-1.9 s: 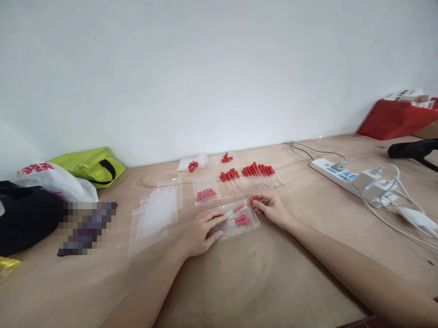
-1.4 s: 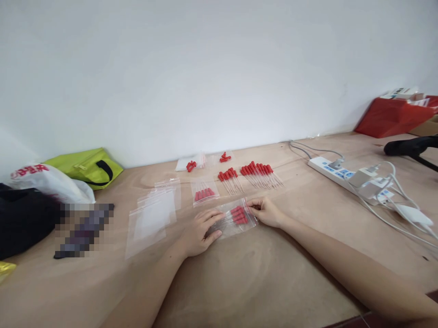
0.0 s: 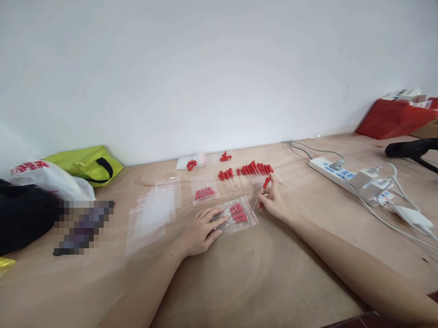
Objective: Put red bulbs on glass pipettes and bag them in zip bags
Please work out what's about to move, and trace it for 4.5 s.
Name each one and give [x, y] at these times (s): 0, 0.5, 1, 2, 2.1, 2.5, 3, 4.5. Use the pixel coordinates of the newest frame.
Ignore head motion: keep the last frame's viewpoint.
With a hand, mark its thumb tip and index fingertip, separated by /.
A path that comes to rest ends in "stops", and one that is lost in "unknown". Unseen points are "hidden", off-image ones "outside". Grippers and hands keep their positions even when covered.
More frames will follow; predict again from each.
clear zip bag: [233, 217] [234, 217] [233, 217] [232, 218] [233, 218] [238, 219] [232, 198] [200, 189]
left hand: [219, 231]/[230, 218] [219, 231]/[230, 219] [219, 231]/[229, 217] [218, 231]/[229, 219] [219, 232]/[229, 220] [218, 227]/[226, 214] [211, 208]/[203, 201] [156, 214]/[149, 217]
right hand: [258, 196]/[268, 174] [253, 197]/[261, 185] [261, 190]/[266, 189] [243, 209]/[243, 214] [246, 201]/[246, 205] [243, 207]/[246, 208] [251, 194]/[248, 193] [243, 183]/[240, 180]

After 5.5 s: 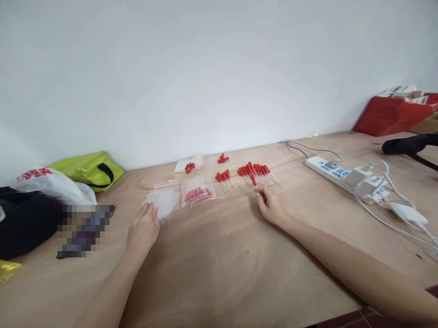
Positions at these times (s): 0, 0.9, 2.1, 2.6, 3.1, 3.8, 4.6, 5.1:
clear zip bag: [146, 221] [228, 222] [227, 222] [231, 221] [233, 223] [232, 222] stops
glass pipette with red bulb: [257, 187] [256, 196] [238, 219] [236, 229] [236, 229] [236, 229] [236, 229] hidden
glass pipette with red bulb: hidden hidden hidden hidden [235, 181] [263, 192] [238, 224] [232, 221]
left hand: [158, 209]/[158, 205] [230, 238]/[236, 223] [224, 239]/[229, 216] [220, 239]/[227, 228] [220, 241]/[228, 231] [222, 240]/[228, 224] [220, 236]/[226, 222] [222, 236]/[226, 222]
right hand: [257, 195]/[254, 192] [251, 196]/[261, 188] [247, 220]/[249, 214] [251, 216]/[251, 220] [235, 184]/[234, 179] [255, 198]/[267, 180] [246, 222]/[250, 220] [248, 202]/[248, 202]

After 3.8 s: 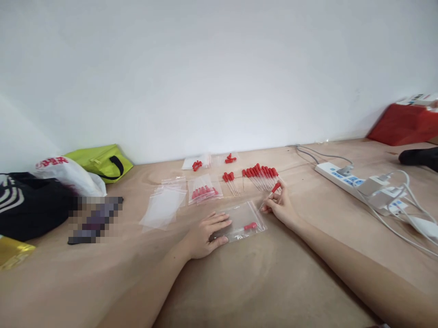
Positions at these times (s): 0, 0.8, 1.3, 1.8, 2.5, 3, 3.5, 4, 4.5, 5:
glass pipette with red bulb: [271, 194] [244, 224] [237, 222] [237, 222] [237, 222] hidden hidden hidden hidden hidden
glass pipette with red bulb: [244, 180] [244, 180] [244, 180] [253, 187] [270, 198] [256, 204] [243, 217] hidden hidden hidden
glass pipette with red bulb: hidden hidden hidden hidden hidden hidden hidden [236, 183] [244, 185] [271, 191]
right hand: [263, 200]/[275, 182] [252, 224]/[256, 221] [255, 204]/[255, 204] unknown

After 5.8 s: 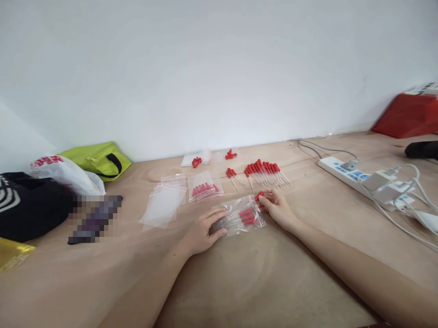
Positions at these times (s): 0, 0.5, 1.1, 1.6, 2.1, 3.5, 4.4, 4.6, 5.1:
clear zip bag: [239, 216] [239, 216] [240, 217] [241, 216] [241, 216] [241, 221] [213, 188] [208, 183] [208, 183]
clear zip bag: [160, 208] [160, 208] [160, 208] [160, 208] [160, 208] [160, 208] [160, 207] [160, 208] [229, 218]
glass pipette with red bulb: [253, 200] [240, 212] hidden hidden hidden hidden hidden hidden hidden
glass pipette with red bulb: hidden hidden [249, 175] [273, 191] [269, 195] [245, 212] hidden hidden hidden
glass pipette with red bulb: hidden hidden hidden hidden hidden hidden hidden [234, 180] [244, 180]
left hand: [224, 231]/[230, 214] [225, 230]/[233, 219] [225, 231]/[234, 223] [226, 231]/[236, 222] [226, 230]/[236, 221] [226, 234]/[235, 217] [171, 207]/[169, 209] [168, 205]/[168, 210] [225, 236]/[231, 218]
right hand: [259, 196]/[263, 195] [256, 199]/[255, 200] [250, 181]/[249, 172] [267, 193]/[279, 180] [266, 193]/[277, 190] [249, 210]/[256, 211] unknown

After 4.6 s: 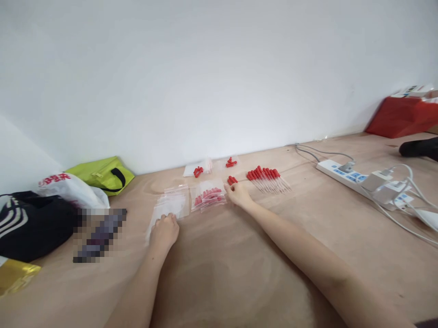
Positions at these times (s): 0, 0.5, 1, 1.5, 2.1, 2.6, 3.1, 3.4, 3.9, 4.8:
clear zip bag: [165, 219] [234, 226] [234, 225] [235, 223] [234, 223] [233, 223] [240, 221] [242, 221] stops
glass pipette with red bulb: [236, 187] [246, 187] [274, 193] [269, 202] [251, 217] [249, 224] [250, 220] [246, 226] stops
glass pipette with red bulb: hidden hidden hidden hidden hidden hidden hidden hidden [240, 186] [276, 196]
left hand: [173, 216]/[173, 220] [231, 244]/[236, 226] [231, 242]/[235, 226] [230, 241]/[235, 225] [228, 235]/[231, 219] [229, 236]/[234, 220] [230, 237]/[234, 220] [230, 237]/[236, 225] stops
right hand: [225, 185]/[226, 191] [242, 188]/[242, 185] [265, 198]/[277, 179] [266, 199]/[273, 192] [256, 220]/[260, 216] [256, 229]/[259, 224] [258, 221]/[260, 218] [259, 220]/[254, 225] [243, 186]/[243, 181] [271, 198]/[279, 185]

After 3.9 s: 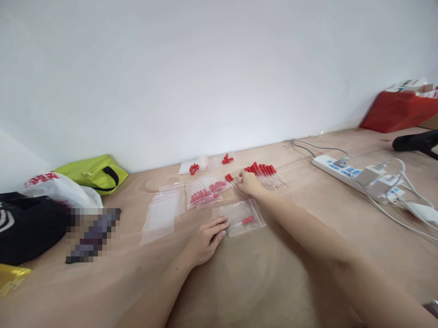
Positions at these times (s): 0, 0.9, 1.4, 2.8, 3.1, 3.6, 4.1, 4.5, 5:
glass pipette with red bulb: [236, 183] [272, 193] [248, 213] hidden hidden hidden hidden hidden hidden
glass pipette with red bulb: hidden [232, 184] [232, 184] hidden [269, 193] [246, 210] hidden hidden hidden
glass pipette with red bulb: hidden hidden hidden hidden hidden hidden hidden [267, 173] [266, 187]
left hand: [224, 232]/[232, 225] [225, 231]/[233, 224] [226, 232]/[231, 216] [225, 233]/[232, 224] [225, 232]/[231, 222] [225, 232]/[230, 218] [226, 232]/[232, 221] stops
right hand: [239, 183]/[240, 178] [267, 195]/[275, 181] [256, 209]/[255, 204] unknown

